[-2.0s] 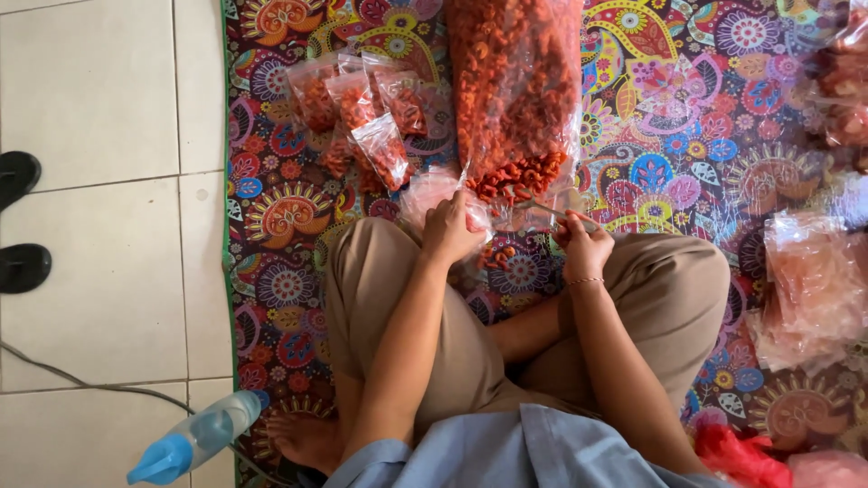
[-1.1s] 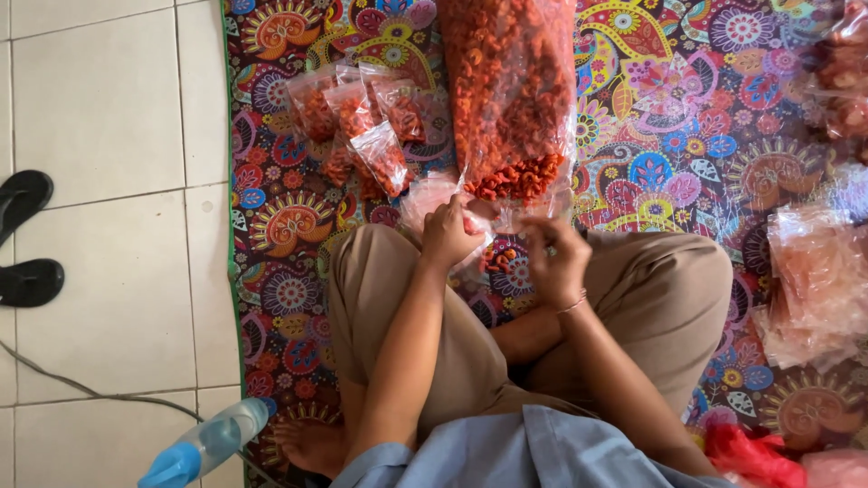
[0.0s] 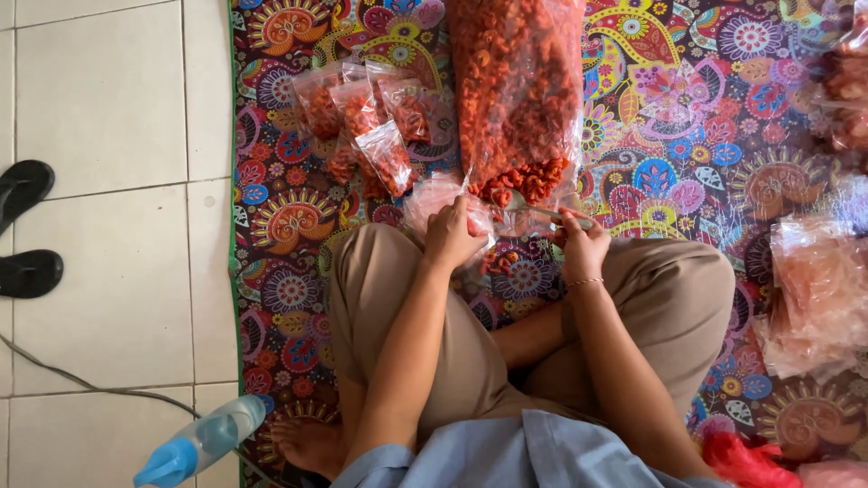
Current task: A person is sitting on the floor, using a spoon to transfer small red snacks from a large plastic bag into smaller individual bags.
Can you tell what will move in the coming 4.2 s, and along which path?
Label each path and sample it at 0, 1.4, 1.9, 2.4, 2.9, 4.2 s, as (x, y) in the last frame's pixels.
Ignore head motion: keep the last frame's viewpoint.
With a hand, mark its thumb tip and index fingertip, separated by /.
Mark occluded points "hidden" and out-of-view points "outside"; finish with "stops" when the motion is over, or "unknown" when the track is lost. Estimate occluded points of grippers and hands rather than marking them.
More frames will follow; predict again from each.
metal spoon: (542, 209) (542, 212) (535, 221) (545, 209) (536, 223) (528, 219)
right hand: (570, 212)/(567, 211) (563, 214)/(562, 213) (553, 221)/(554, 218) (561, 212)/(560, 207) (568, 225)/(568, 226) (553, 223)/(550, 219)

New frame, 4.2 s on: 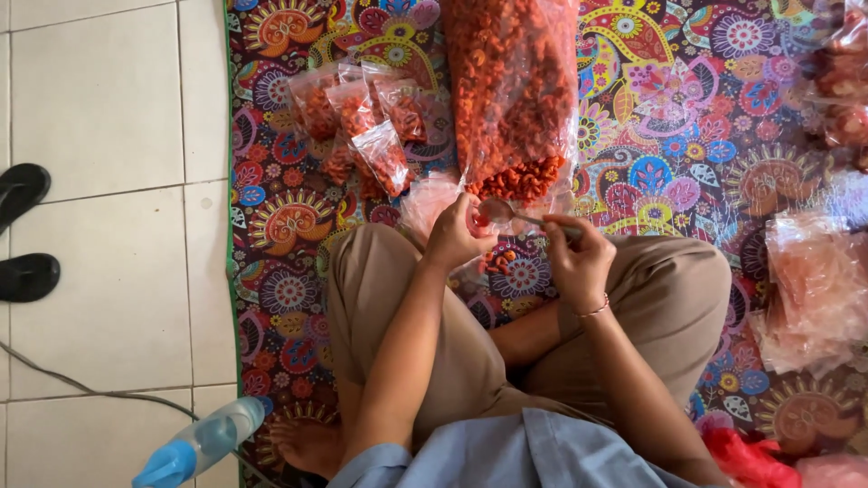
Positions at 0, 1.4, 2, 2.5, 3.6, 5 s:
metal spoon: (526, 218) (550, 207) (542, 203) (537, 215) (545, 205) (540, 230)
small clear zip bag: (479, 224) (476, 222) (478, 223) (474, 220) (478, 221) (515, 226)
left hand: (496, 239)/(480, 209) (496, 235)/(476, 209) (496, 232)/(479, 207) (491, 233)/(472, 207) (493, 233)/(476, 208) (510, 205)/(512, 200)
right hand: (551, 223)/(547, 218) (579, 209)/(576, 208) (569, 213)/(565, 209) (541, 217)/(539, 214) (568, 215)/(565, 213) (546, 209)/(546, 210)

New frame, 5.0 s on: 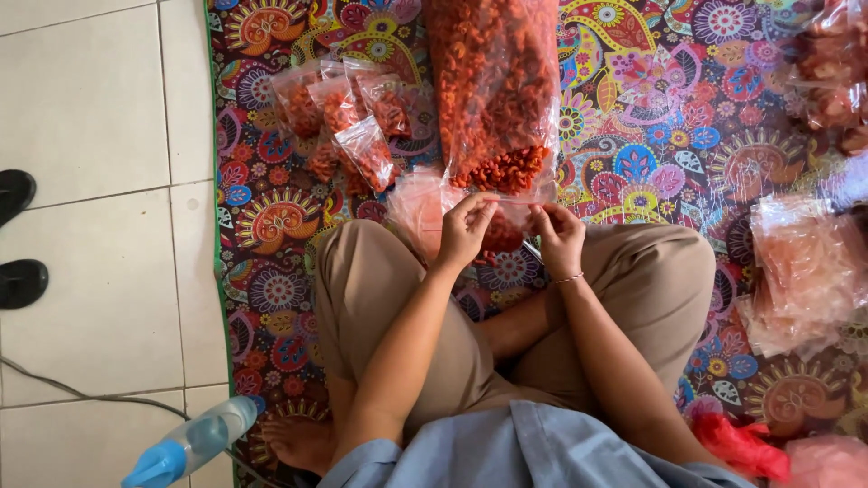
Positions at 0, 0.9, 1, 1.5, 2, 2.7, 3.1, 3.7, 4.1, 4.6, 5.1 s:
small clear zip bag: (503, 225) (503, 231) (503, 232) (508, 235) (505, 235) (498, 226) (406, 165) (389, 136) stops
small clear zip bag: hidden hidden hidden hidden hidden hidden hidden (428, 205) (451, 238) (471, 239) (487, 239)
left hand: (497, 204)/(500, 199) (494, 207)/(501, 205) (497, 208)/(502, 205) (503, 216)/(506, 214) (499, 213)/(504, 213) (497, 228)/(488, 212) (407, 172)/(392, 159) (458, 232)/(425, 203) (441, 232)/(435, 237) (475, 244)/(469, 229) (480, 231)/(473, 237)
right hand: (534, 207)/(534, 208) (523, 218)/(525, 220) (524, 218)/(526, 219) (517, 222)/(519, 222) (517, 223)/(523, 226) (523, 216)/(520, 213) (518, 222)/(514, 221) (493, 244)/(494, 234) (464, 249)/(462, 243) (480, 236)/(485, 238) (495, 236)/(488, 222)

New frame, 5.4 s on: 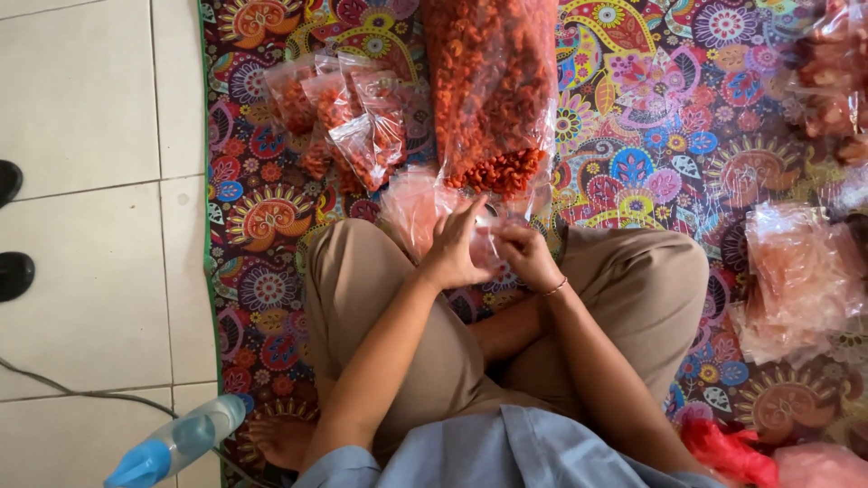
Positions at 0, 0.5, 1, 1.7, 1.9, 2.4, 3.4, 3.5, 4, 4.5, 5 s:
metal spoon: (506, 231) (506, 231) (511, 227) (521, 204) (519, 207) (536, 208) (541, 186) (532, 181) (540, 182) (526, 183) (523, 185)
small clear zip bag: (484, 241) (467, 226) (451, 216) (454, 221) (456, 221) stops
left hand: (493, 273)/(484, 193) (487, 236)/(471, 210) (466, 220)/(451, 192) (470, 228)/(460, 202) (471, 229)/(462, 201) (471, 226)/(459, 200) (471, 216)/(454, 187) (473, 218)/(457, 190) stops
right hand: (499, 248)/(489, 241) (520, 232)/(522, 223) (516, 242)/(523, 238) (536, 208)/(533, 206) (539, 208)/(535, 206) (576, 208)/(568, 208) (560, 191)/(554, 186) (553, 184)/(546, 181) (581, 189)/(567, 185) (554, 188)/(544, 184) (553, 189)/(543, 185)

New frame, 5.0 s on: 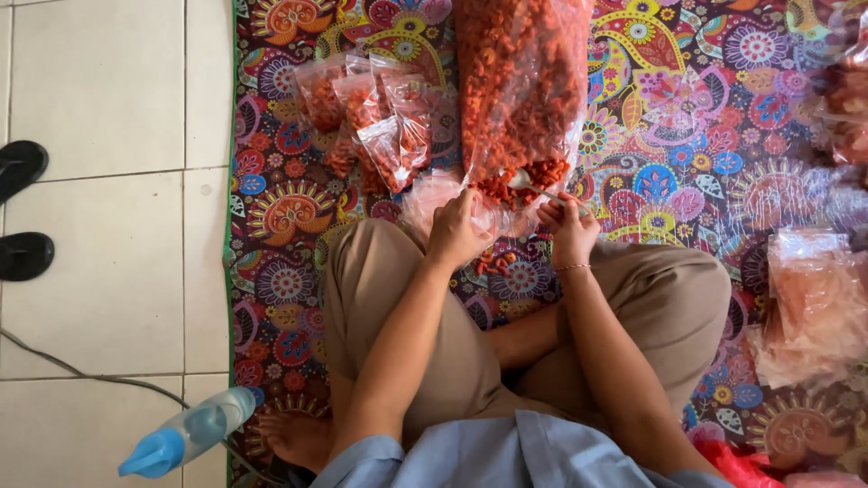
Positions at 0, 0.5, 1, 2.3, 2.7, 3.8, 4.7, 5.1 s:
metal spoon: (548, 194) (537, 215) (550, 205) (538, 219) (542, 209) (545, 215) (542, 214) (555, 214)
right hand: (574, 200)/(564, 195) (577, 215)/(562, 215) (581, 206)/(565, 206) (567, 219)/(553, 217) (575, 215)/(558, 213) (582, 216)/(564, 215) (567, 215)/(556, 212) (595, 216)/(580, 215)

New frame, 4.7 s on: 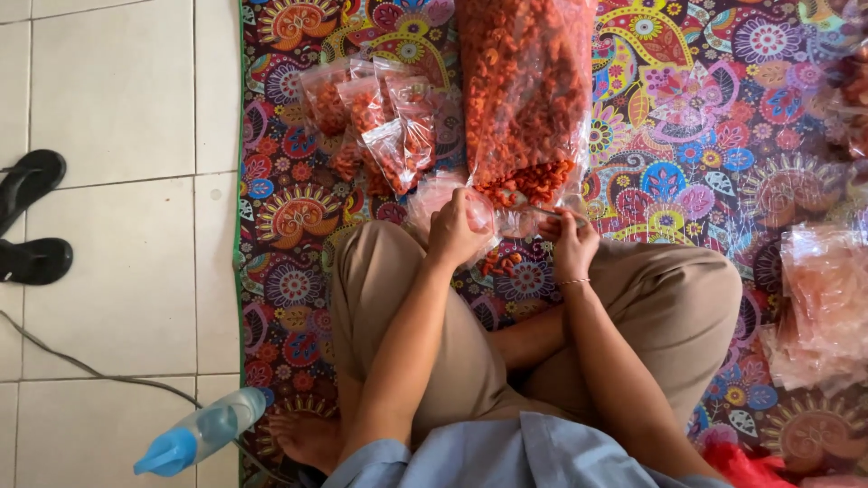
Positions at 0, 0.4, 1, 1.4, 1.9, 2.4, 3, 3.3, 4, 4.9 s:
metal spoon: (545, 211) (558, 211) (550, 205) (542, 211) (553, 209) (550, 207) (543, 215) (555, 209) (515, 237) (545, 216)
left hand: (489, 226)/(472, 198) (491, 229)/(475, 203) (492, 231)/(477, 204) (489, 230)/(474, 203) (490, 231)/(475, 204) (492, 231)/(476, 202) (487, 231)/(471, 203) (489, 230)/(473, 203) (507, 232)/(485, 191) (485, 214)/(465, 188)
right hand: (570, 212)/(559, 210) (598, 212)/(583, 212) (583, 212)/(567, 209) (560, 211)/(552, 210) (593, 212)/(579, 211) (583, 211)/(567, 210) (566, 212)/(555, 210) (591, 212)/(579, 210) (521, 242)/(509, 239) (574, 215)/(567, 217)

